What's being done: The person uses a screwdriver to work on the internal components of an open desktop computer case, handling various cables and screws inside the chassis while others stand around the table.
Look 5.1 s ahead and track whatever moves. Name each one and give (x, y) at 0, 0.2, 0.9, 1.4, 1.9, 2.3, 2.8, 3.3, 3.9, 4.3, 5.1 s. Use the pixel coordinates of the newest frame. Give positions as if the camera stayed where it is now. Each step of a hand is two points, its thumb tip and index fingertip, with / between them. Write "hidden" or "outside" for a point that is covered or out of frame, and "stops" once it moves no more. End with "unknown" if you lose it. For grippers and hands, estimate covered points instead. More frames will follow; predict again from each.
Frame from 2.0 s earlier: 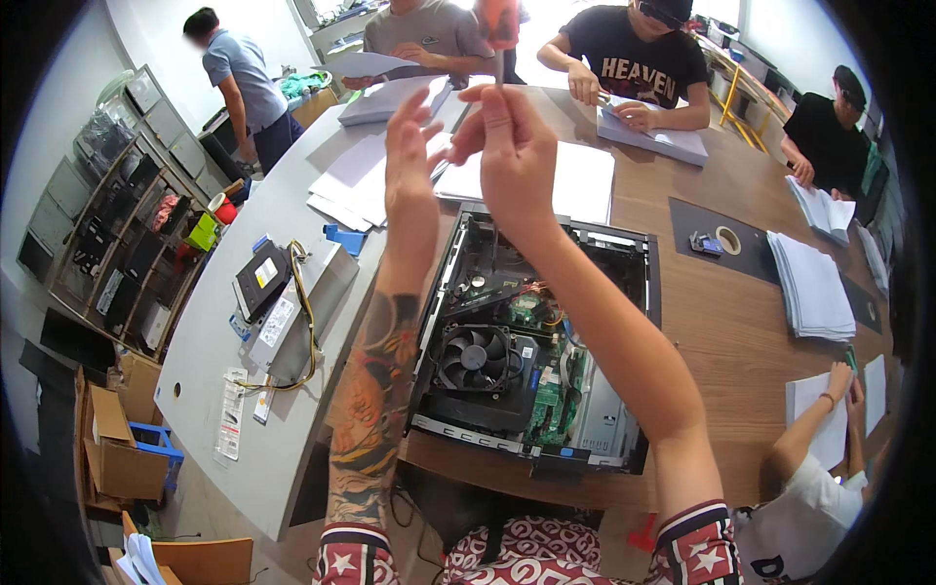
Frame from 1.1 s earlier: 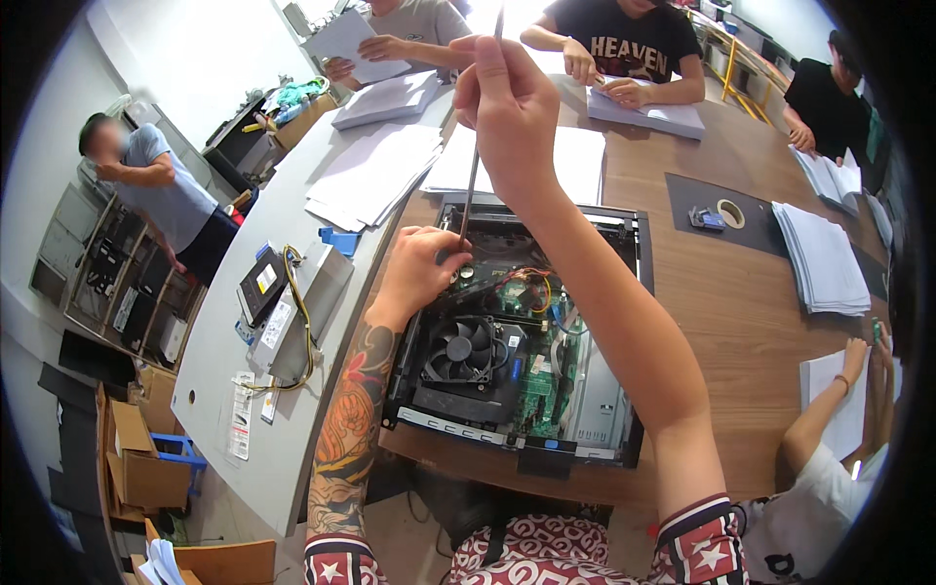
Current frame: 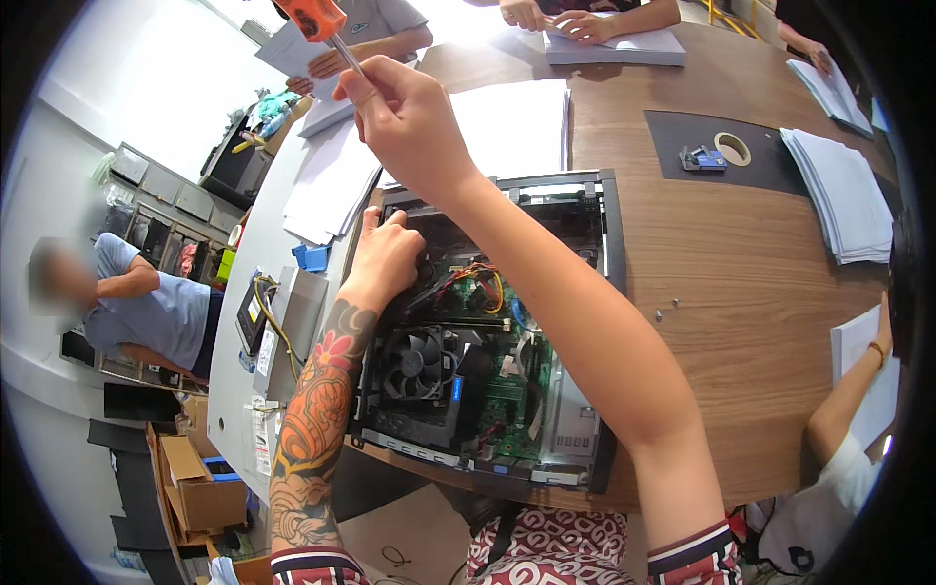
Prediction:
long screwdriver with orange and black handle: (355, 67) (356, 70) (361, 69) (350, 90) (351, 78) (361, 69) (358, 86) (368, 84) (363, 90) (364, 87) (307, 131)
left hand: (404, 259)/(411, 260) (408, 258)/(411, 260) (408, 252)/(412, 257) (407, 259)/(416, 260) (407, 253)/(433, 233) (413, 252)/(437, 236) (383, 256)/(403, 230) (418, 218)/(412, 201) (421, 221)/(420, 209) (417, 222)/(417, 211) (398, 221)/(396, 200)
right hand: (345, 78)/(345, 100) (344, 84)/(345, 105) (341, 85)/(341, 98) (334, 98)/(331, 109) (329, 90)/(328, 104) (331, 82)/(330, 99) (330, 85)/(325, 109) (330, 105)/(331, 130) (320, 119)/(327, 142) (321, 118)/(326, 140) (278, 163)/(298, 162)

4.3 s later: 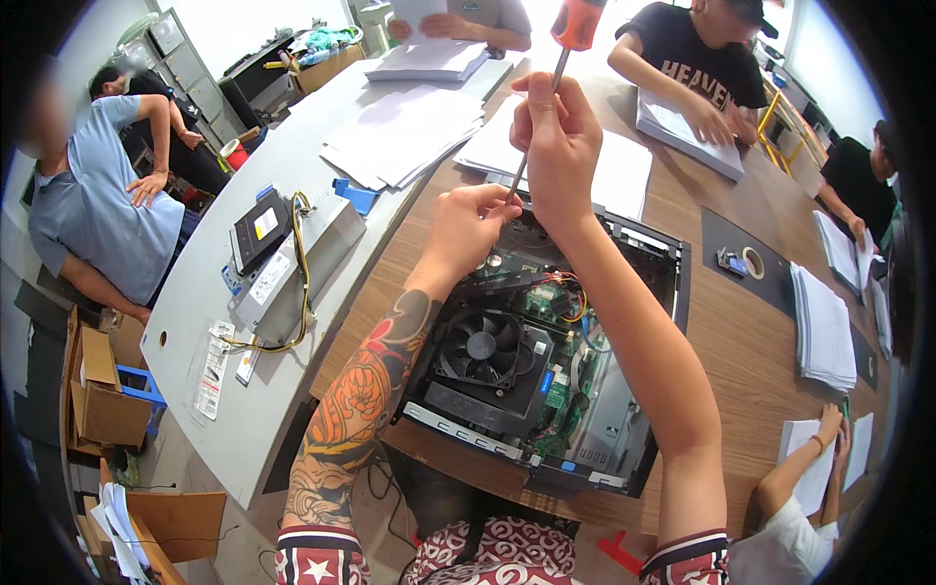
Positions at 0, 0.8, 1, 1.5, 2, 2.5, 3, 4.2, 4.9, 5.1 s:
long screwdriver with orange and black handle: (559, 73) (474, 72) (485, 74) (475, 63) (475, 71) (466, 67) (474, 77) (482, 81) (493, 63) (497, 69)
left hand: (513, 211)/(513, 201) (496, 201)/(499, 181) (468, 171)/(472, 143) (434, 72)/(454, 55) (434, 83)/(461, 70) (423, 85)/(455, 78) (451, 65)/(509, 69) (452, 93)/(469, 73) (507, 92)/(507, 97) (507, 89)/(495, 99)
right hand: (537, 75)/(516, 94) (458, 82)/(462, 94) (434, 83)/(455, 101) (491, 67)/(470, 81) (486, 76)/(467, 90) (473, 139)/(473, 129) (479, 146)/(467, 132) (485, 129)/(465, 123) (481, 150)/(482, 142) (481, 172)/(480, 163)

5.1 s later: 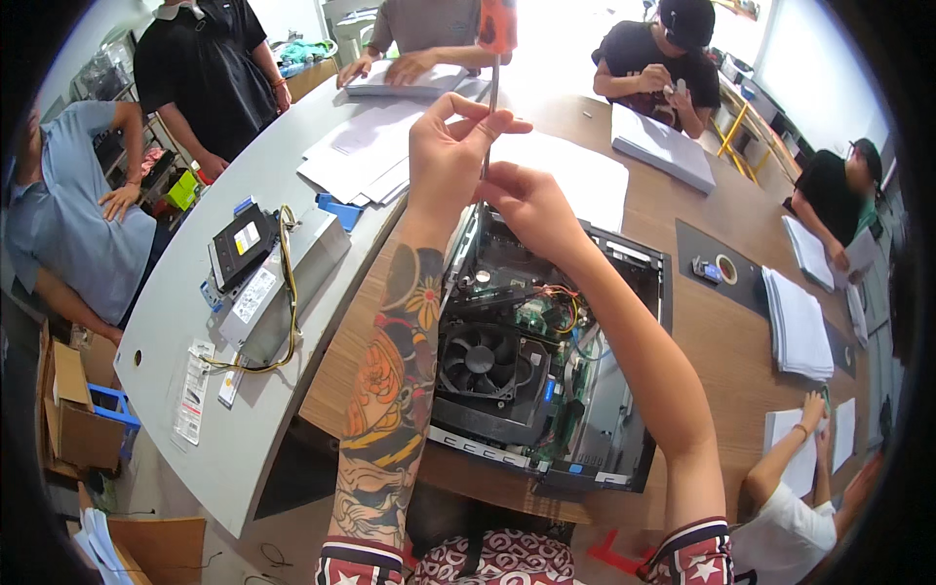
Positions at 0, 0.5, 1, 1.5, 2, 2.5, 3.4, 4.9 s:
left hand: (505, 108)/(492, 117) (504, 121)/(508, 120) (499, 119)/(506, 118) (503, 122)/(498, 131) (495, 127)/(512, 127) (493, 132)/(511, 135) stops
right hand: (473, 189)/(470, 180) (467, 191)/(462, 183) (468, 193)/(470, 192) (474, 198)/(467, 191) (468, 200)/(475, 200) (474, 201)/(481, 192) (474, 210)/(467, 201) (474, 208)/(479, 208)

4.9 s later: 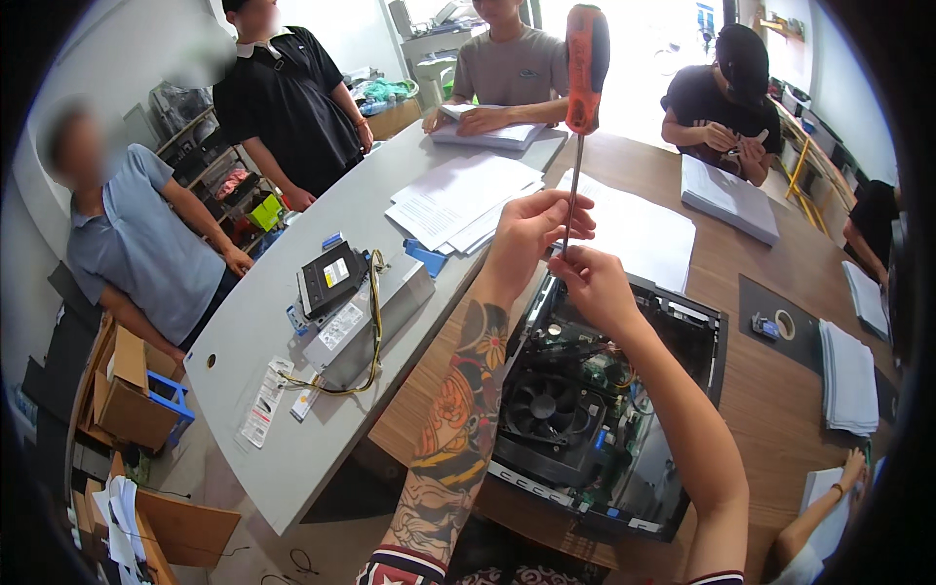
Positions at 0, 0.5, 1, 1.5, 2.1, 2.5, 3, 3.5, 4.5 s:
long screwdriver with orange and black handle: (579, 152) (577, 153) (575, 154) (558, 152) (557, 158) (574, 153) (583, 137) (582, 144) (558, 151)
left hand: (565, 198)/(584, 206) (573, 205)/(584, 207) (581, 205)/(571, 211) (556, 235)/(571, 235) (562, 246)/(551, 238) (567, 234)/(559, 231) (574, 239)/(562, 238) (567, 241)/(576, 229) (568, 243)/(561, 237)
right hand: (552, 266)/(556, 266) (552, 266)/(554, 263) (547, 271)/(557, 270) (548, 262)/(550, 264) (557, 259)/(554, 243) (556, 231)/(566, 200) (561, 248)/(569, 208) (569, 239)/(572, 213) (560, 241)/(558, 223)

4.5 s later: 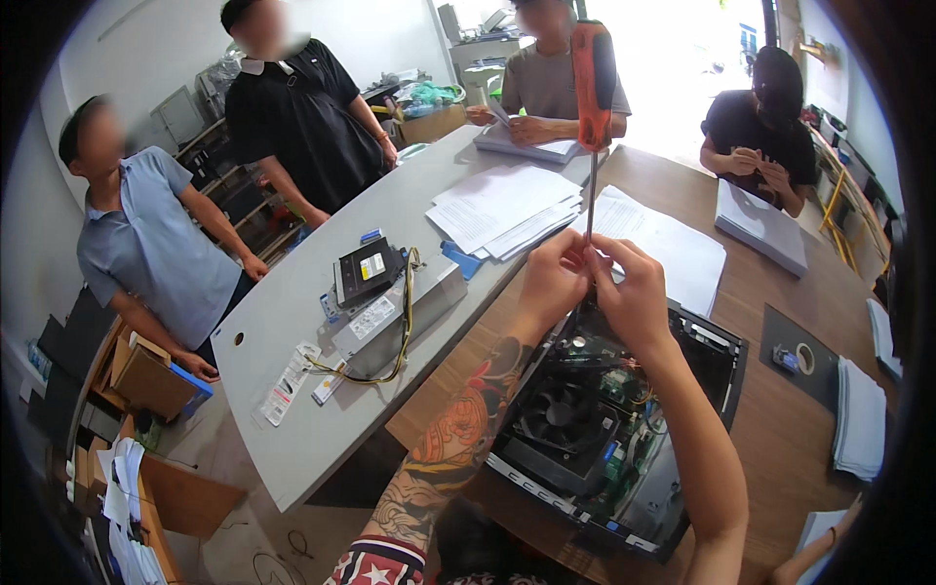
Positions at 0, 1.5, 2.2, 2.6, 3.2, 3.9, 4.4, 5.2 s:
left hand: (598, 258)/(591, 251) (588, 257)/(589, 254) (589, 253)/(577, 256) (585, 256)/(593, 248) (586, 255)/(586, 256) (579, 263)/(588, 257) (584, 266)/(587, 260) (590, 262)/(582, 258)

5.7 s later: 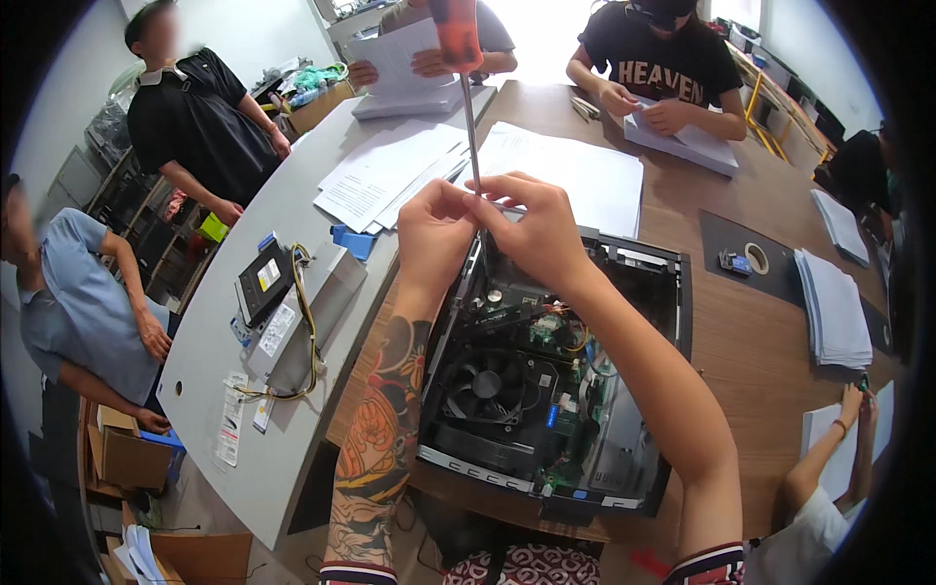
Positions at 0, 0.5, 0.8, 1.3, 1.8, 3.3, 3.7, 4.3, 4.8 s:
long screwdriver with orange and black handle: (468, 105) (470, 101) (450, 109) (465, 108) (452, 113) (461, 114) (475, 112) (460, 112) (478, 114)
left hand: (482, 201)/(477, 203) (481, 212)/(486, 199) (489, 206)/(477, 200) (481, 213)/(478, 203) (489, 205)/(473, 203) (489, 209)/(487, 193) stops

